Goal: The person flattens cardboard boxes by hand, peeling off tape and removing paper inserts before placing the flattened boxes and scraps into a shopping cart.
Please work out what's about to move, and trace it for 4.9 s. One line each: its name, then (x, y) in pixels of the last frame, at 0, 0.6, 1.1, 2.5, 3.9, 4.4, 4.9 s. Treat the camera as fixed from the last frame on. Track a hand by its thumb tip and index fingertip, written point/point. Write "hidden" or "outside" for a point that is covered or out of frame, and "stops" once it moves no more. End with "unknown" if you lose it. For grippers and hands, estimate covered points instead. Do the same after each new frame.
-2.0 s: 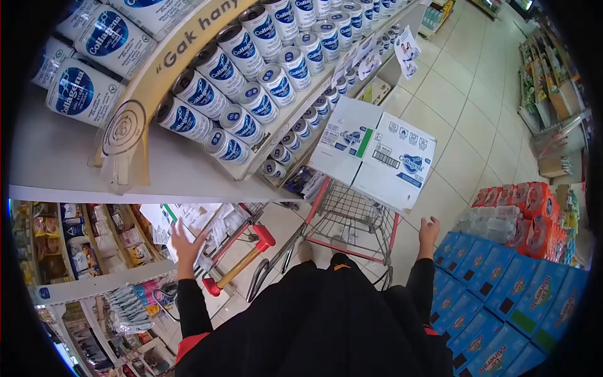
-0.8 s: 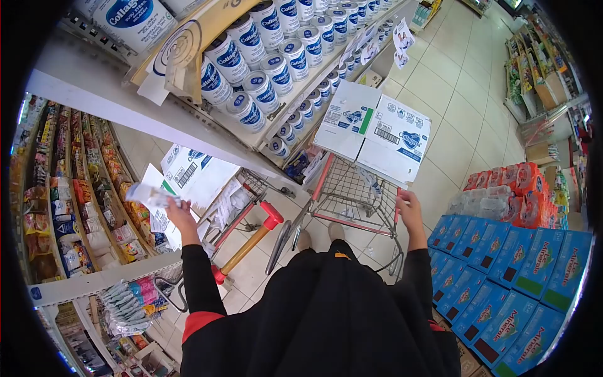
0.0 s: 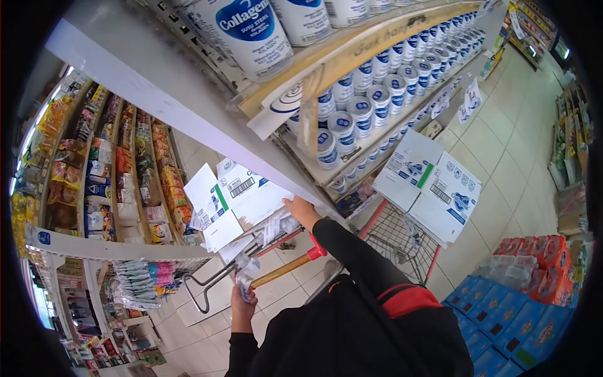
flattened white Collagena box: (236, 198) (186, 261) hidden (497, 307) hidden (186, 328) (179, 306)
crumpled printed tape scrap: (247, 273) (258, 264) (384, 223) (380, 263) (380, 263) (380, 263) (358, 300)
left hand: (239, 282)/(244, 284) (263, 313)/(268, 306) (416, 270)/(417, 256) (449, 311)/(450, 290) (195, 341)/(188, 333) (196, 337)/(192, 335) (199, 316)/(193, 316)
right hand: (281, 203)/(292, 193) (270, 234)/(275, 221) (534, 306)/(546, 302) (486, 334)/(489, 325) (388, 296)/(395, 294) (379, 264)/(382, 259) (365, 297)/(366, 295)

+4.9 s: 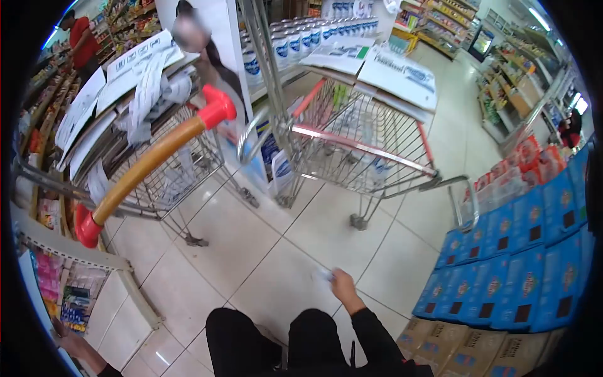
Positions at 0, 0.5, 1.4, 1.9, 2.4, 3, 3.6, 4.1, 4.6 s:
crumpled printed tape scrap: (324, 275) (401, 103) hidden hidden hidden hidden hidden hidden hidden
right hand: (333, 278)/(332, 273) (398, 130)/(400, 131) unknown

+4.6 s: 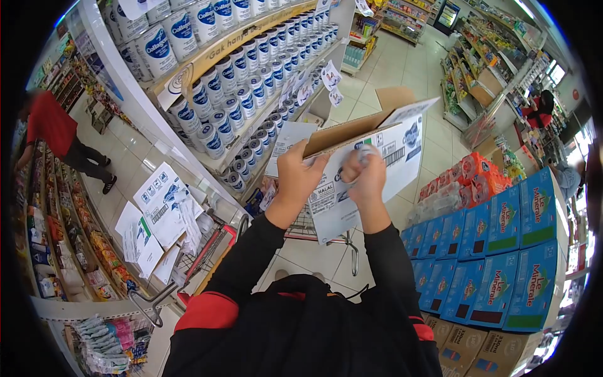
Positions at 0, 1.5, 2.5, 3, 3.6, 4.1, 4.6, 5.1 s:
flattened white Collagena box: (363, 165) (385, 185) (318, 125) (333, 146) (315, 162) (316, 162) (322, 158) (322, 158)
printed packing tape strip: (366, 154) (467, 147) (322, 212) stops
long white tape scrap: (189, 219) (189, 219) (189, 219) (189, 219) (189, 219) (189, 219) (189, 219) (192, 233)
left hand: (326, 154)/(318, 143) (367, 210)/(366, 198) (289, 132)/(290, 125) (284, 137)/(272, 130) (228, 178)/(229, 173) (181, 219)/(179, 214) (180, 229)/(166, 232) (178, 226)/(181, 224)
right hand: (364, 148)/(358, 156) (472, 140)/(466, 146) (332, 211)/(330, 214) (378, 175)/(378, 171) (352, 179)/(355, 174) (352, 185)/(361, 185) (376, 205)/(381, 202) (362, 184)/(363, 181)

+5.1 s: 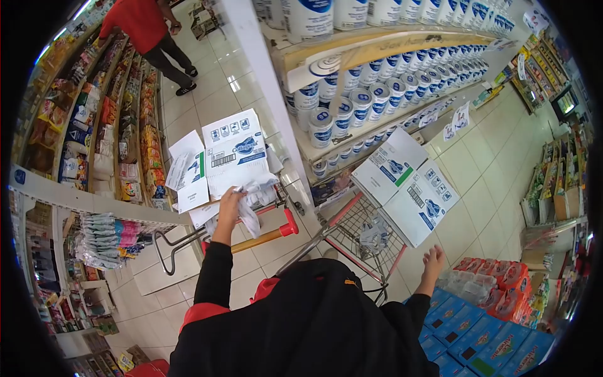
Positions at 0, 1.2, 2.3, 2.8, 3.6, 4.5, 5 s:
flattened white Collagena box: (219, 160) (218, 162) (143, 193) (134, 224) (369, 263) (312, 261) (437, 216)
long white tape scrap: (250, 205) (375, 236) hidden hidden hidden hidden hidden
wide printed tape piece: (179, 170) (179, 170) (179, 170) (179, 170) (410, 155) (360, 211) hidden
left hand: (239, 193)/(243, 190) (226, 188)/(231, 194) (120, 257)/(118, 251) (108, 324)/(107, 326) (316, 308)/(299, 286) (252, 336)/(222, 324) (405, 266)/(384, 236)
right hand: (432, 249)/(434, 245) (379, 247)/(392, 239) (264, 274)/(266, 249) (250, 259)/(333, 174) (471, 265)/(448, 274) (383, 251)/(385, 246) (392, 263)/(393, 258)

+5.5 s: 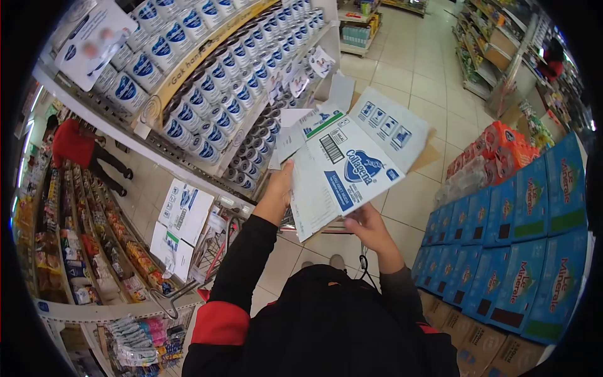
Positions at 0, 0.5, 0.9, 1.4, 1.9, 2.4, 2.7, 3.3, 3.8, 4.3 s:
flattened white Collagena box: (349, 156) (293, 146) (295, 166) (304, 172) (295, 164) (249, 143) (249, 154) (319, 130) (321, 152) (320, 152)
printed packing tape strip: hidden hidden hidden hidden (468, 103) (315, 197) (314, 205) hidden hidden hidden
left hand: (289, 160)/(300, 163) (304, 179)/(317, 186) (291, 206)/(296, 213) (274, 191)/(282, 201) (255, 175)/(268, 182) (279, 182)/(277, 182) (272, 189)/(275, 189) (305, 183)/(304, 183) (244, 219)/(245, 214) (192, 234)/(195, 228)
right hand: (350, 223)/(351, 195) (300, 219)/(306, 201) (312, 177)/(313, 176) (320, 169)/(313, 159) (459, 139)/(456, 128) (327, 202)/(327, 197) (325, 216)/(328, 196) (363, 155)/(366, 147) (358, 168)/(360, 160) (356, 169)/(360, 166)

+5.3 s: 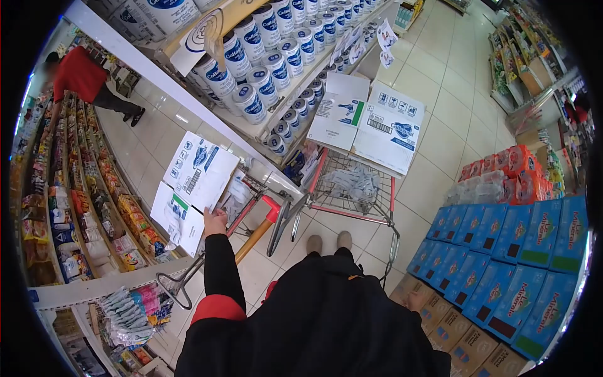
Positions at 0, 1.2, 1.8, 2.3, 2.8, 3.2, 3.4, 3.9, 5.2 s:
flattened white Collagena box: (193, 191) (64, 264) (387, 139) (458, 184) (428, 174) (457, 179) (471, 166) (460, 153) (413, 59)
printed packing tape strip: (171, 222) (171, 222) (171, 222) (491, 159) (503, 166) (502, 188) (509, 180) (493, 155) (367, 201)
left hand: (204, 207)/(210, 207) (122, 352)/(104, 339) (295, 216)/(288, 199) (425, 187)/(421, 176) (380, 174)/(375, 166) (416, 164)/(411, 156) (441, 167)/(436, 161) (437, 147)/(431, 142) (374, 38)/(362, 35)
right hand: (410, 293)/(409, 292) (431, 204)/(433, 199) (446, 210)/(448, 202) (485, 188)/(504, 175) (521, 163)/(516, 160) (521, 181)/(517, 184) (513, 182)/(506, 178) (502, 166)/(497, 160) (375, 190)/(380, 185)

